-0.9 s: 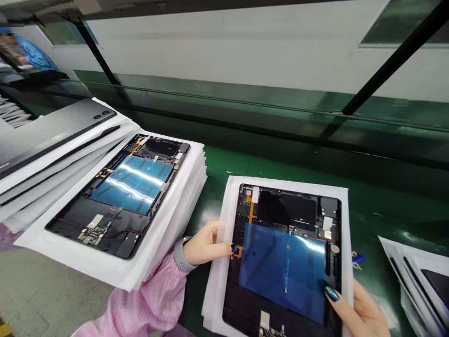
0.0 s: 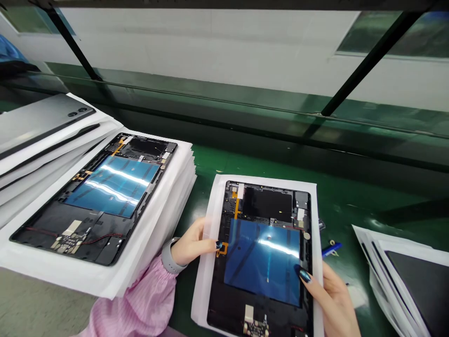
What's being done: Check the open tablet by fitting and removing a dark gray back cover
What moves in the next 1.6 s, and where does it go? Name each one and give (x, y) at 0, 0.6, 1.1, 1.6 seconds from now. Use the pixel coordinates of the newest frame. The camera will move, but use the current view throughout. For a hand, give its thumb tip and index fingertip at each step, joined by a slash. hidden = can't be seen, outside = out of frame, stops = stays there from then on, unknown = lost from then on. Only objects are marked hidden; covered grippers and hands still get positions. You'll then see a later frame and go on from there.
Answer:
open tablet with white foam sheets: (263, 260) (262, 263) (256, 259) (252, 254)
left hand: (226, 246)/(226, 247) (225, 246)/(228, 244) (224, 213)/(230, 204) (220, 215)/(212, 193)
right hand: (301, 269)/(293, 259) (306, 264)/(295, 242) (295, 255)/(290, 240) (287, 250)/(289, 238)

